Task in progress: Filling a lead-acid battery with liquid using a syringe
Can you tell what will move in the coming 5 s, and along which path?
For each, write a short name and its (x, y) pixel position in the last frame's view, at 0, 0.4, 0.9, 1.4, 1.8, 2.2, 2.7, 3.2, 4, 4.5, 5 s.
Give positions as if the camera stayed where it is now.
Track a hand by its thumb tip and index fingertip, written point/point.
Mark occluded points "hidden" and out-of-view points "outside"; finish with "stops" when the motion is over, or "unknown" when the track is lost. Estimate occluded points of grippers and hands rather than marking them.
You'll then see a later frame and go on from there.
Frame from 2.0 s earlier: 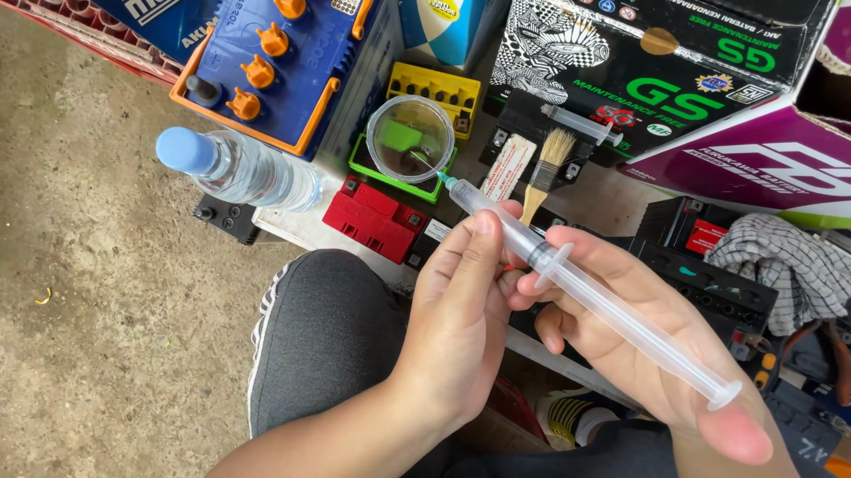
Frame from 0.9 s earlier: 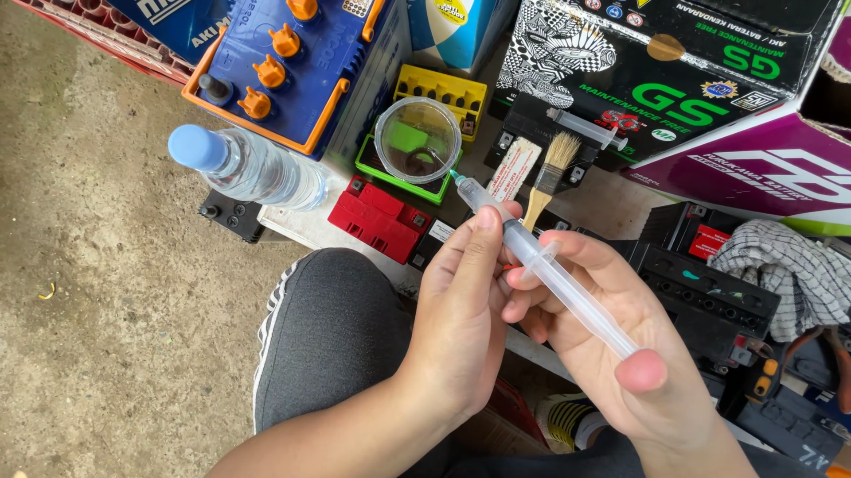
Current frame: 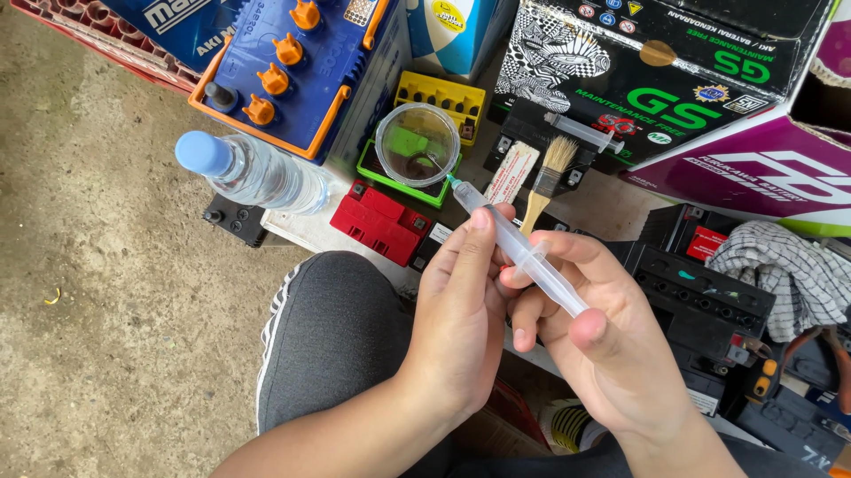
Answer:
large clear syringe with green needle hub: (508, 235) (508, 236) (509, 236) (524, 226) (845, 238) outside (841, 272) (793, 282) (760, 256) (760, 256) (758, 267)
left hand: (479, 216)/(517, 218) (478, 219)/(515, 219) (485, 226)/(520, 222) (508, 220)/(531, 226) (631, 321)/(638, 291) (614, 294)/(616, 285) stops
right hand: (591, 326)/(541, 251) (570, 305)/(541, 252) (556, 280)/(553, 261) (553, 288)/(569, 245) outside outside outside outside/(810, 232) (819, 249)/(784, 189) (821, 249)/(752, 206) (821, 264)/(752, 231)

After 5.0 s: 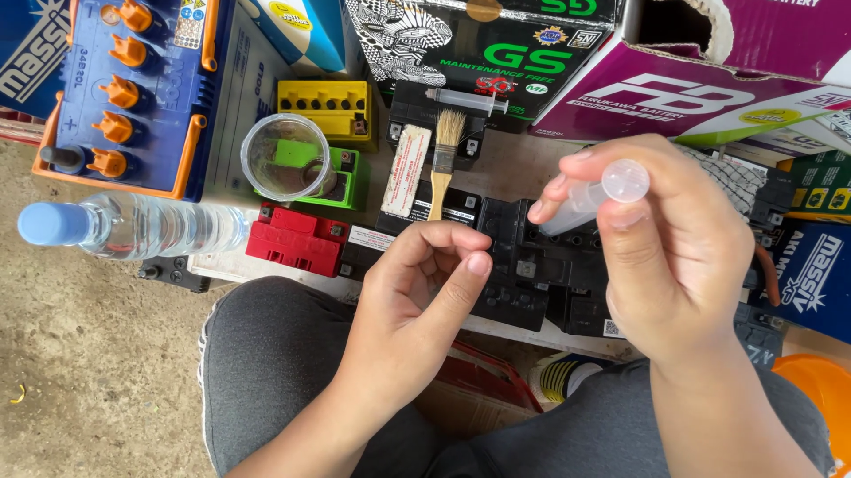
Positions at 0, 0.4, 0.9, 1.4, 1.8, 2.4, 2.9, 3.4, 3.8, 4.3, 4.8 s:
large clear syringe with green needle hub: (576, 207) (563, 207) (588, 206) (596, 203) (590, 218) (578, 242) (585, 240) (623, 225) (576, 192) (609, 185) (555, 189)
right hand: (615, 192)/(570, 171) (596, 196)/(553, 179) (631, 196)/(587, 179) (651, 193)/(616, 164) (643, 218)/(621, 190) (616, 251)/(585, 225) (631, 249)/(606, 227) (693, 229)/(671, 196) (617, 163)/(598, 138) (668, 154)/(643, 125) (576, 157)/(556, 136)

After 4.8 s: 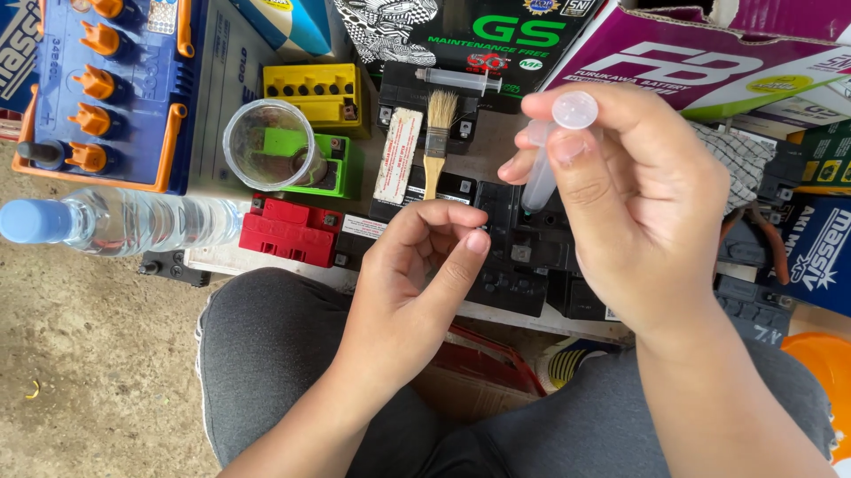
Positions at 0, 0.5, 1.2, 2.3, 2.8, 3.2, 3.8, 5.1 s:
large clear syringe with green needle hub: (544, 170) (564, 173) (578, 151) (579, 157) (577, 162) (581, 164) (579, 169) (587, 172)
left hand: (479, 241)/(482, 221) (528, 202)/(529, 119) (569, 189)/(611, 144) (564, 201)/(602, 144) (565, 203)/(606, 147) (569, 205)/(609, 148) (571, 210)/(606, 155) (579, 212)/(615, 154)
right hand: (564, 135)/(544, 113) (598, 139)/(559, 124) (613, 107)/(592, 88) (617, 135)/(620, 74) (610, 141)/(592, 110) (611, 133)/(586, 113) (609, 140)/(590, 125) (622, 147)/(609, 135)

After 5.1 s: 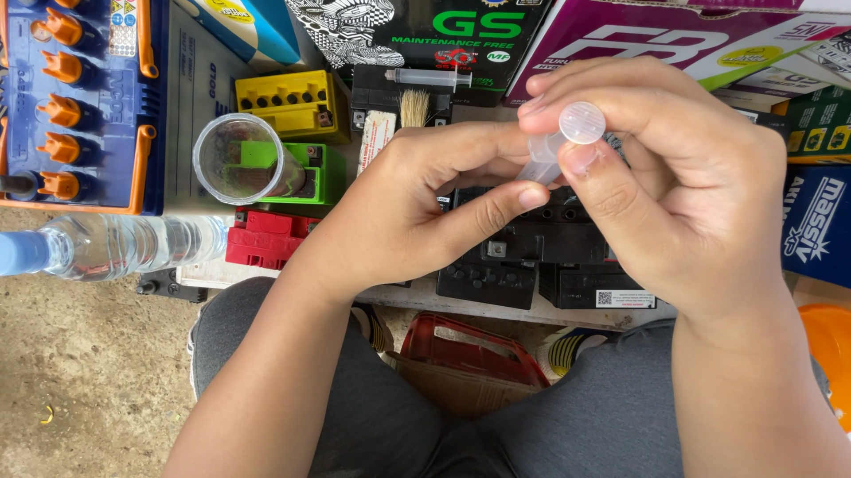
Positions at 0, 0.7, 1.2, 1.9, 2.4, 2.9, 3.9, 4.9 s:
large clear syringe with green needle hub: (543, 162) (530, 145) (527, 139) (540, 138) (530, 161) (531, 158) (550, 154) (560, 157)
left hand: (539, 203)/(569, 142) (531, 186)/(543, 154) (528, 179)/(539, 149) (536, 186)/(546, 154) (531, 205)/(539, 176) (531, 204)/(542, 174) (537, 205)/(554, 169) (541, 211)/(555, 177)
right hand: (572, 135)/(559, 123) (550, 101)/(527, 82) (550, 84)/(530, 68) (565, 70)/(548, 54) (556, 120)/(538, 104) (558, 107)/(536, 95) (570, 84)/(558, 56) (530, 110)/(539, 25)

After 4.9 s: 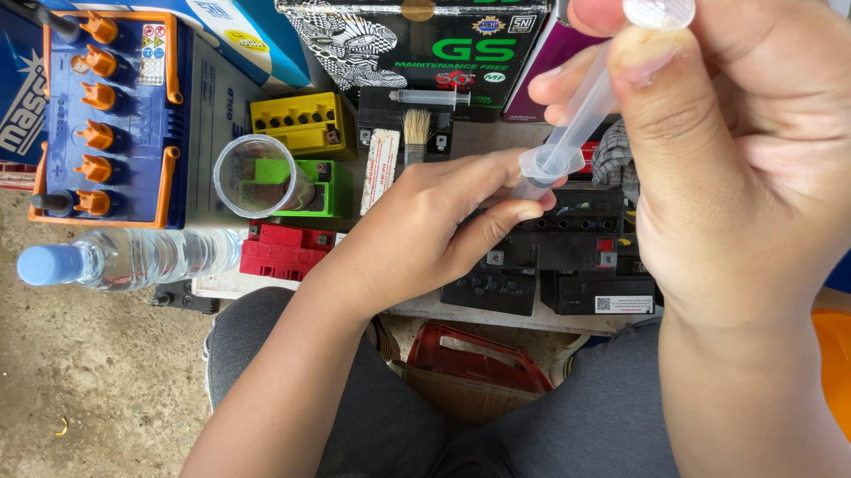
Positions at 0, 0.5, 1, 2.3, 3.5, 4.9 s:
large clear syringe with green needle hub: (548, 165) (548, 165) (561, 169) (369, 242) (317, 249) (351, 239)
left hand: (533, 214)/(546, 183) (532, 214)/(547, 186) (544, 218)/(564, 168) (334, 229)/(379, 209) (305, 229)/(359, 212) (336, 234)/(381, 219)
right hand: (518, 125)/(525, 52) (503, 141)/(508, 46) (559, 173)/(547, 135) (427, 366)/(410, 221) (374, 382)/(339, 245) (392, 274)/(394, 248)

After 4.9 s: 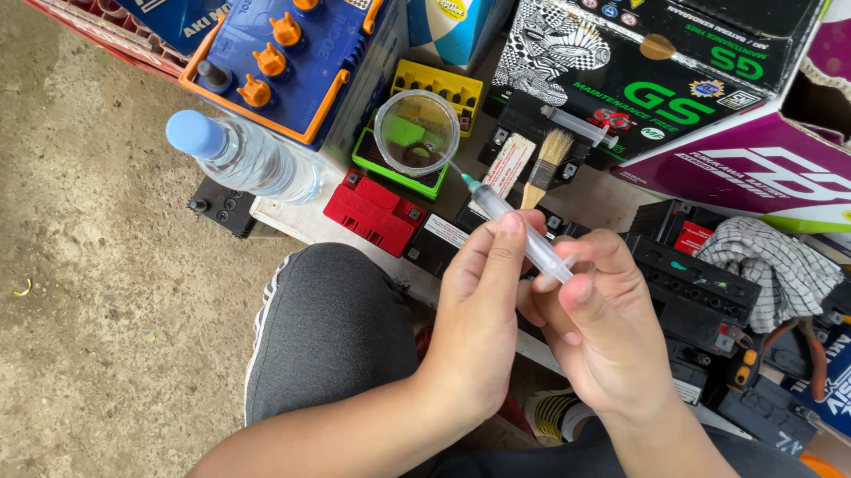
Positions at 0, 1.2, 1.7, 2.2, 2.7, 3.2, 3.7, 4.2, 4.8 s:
large clear syringe with green needle hub: (521, 234) outside (825, 260) (780, 274) (782, 305) (782, 301) (765, 319) (765, 326) (764, 293)
left hand: (507, 223)/(542, 226) outside/(840, 178) (800, 176)/(794, 194) (676, 242)/(800, 206) (674, 236)/(801, 197) (612, 315)/(696, 218) (606, 323)/(679, 232) (604, 322)/(673, 239) (604, 319)/(671, 242)
right hand: (576, 286)/(568, 259) outside outside (825, 283)/(774, 240) (823, 333)/(771, 292) (837, 318)/(780, 287) (794, 349)/(760, 317) (809, 367)/(763, 336) (814, 312)/(773, 281)

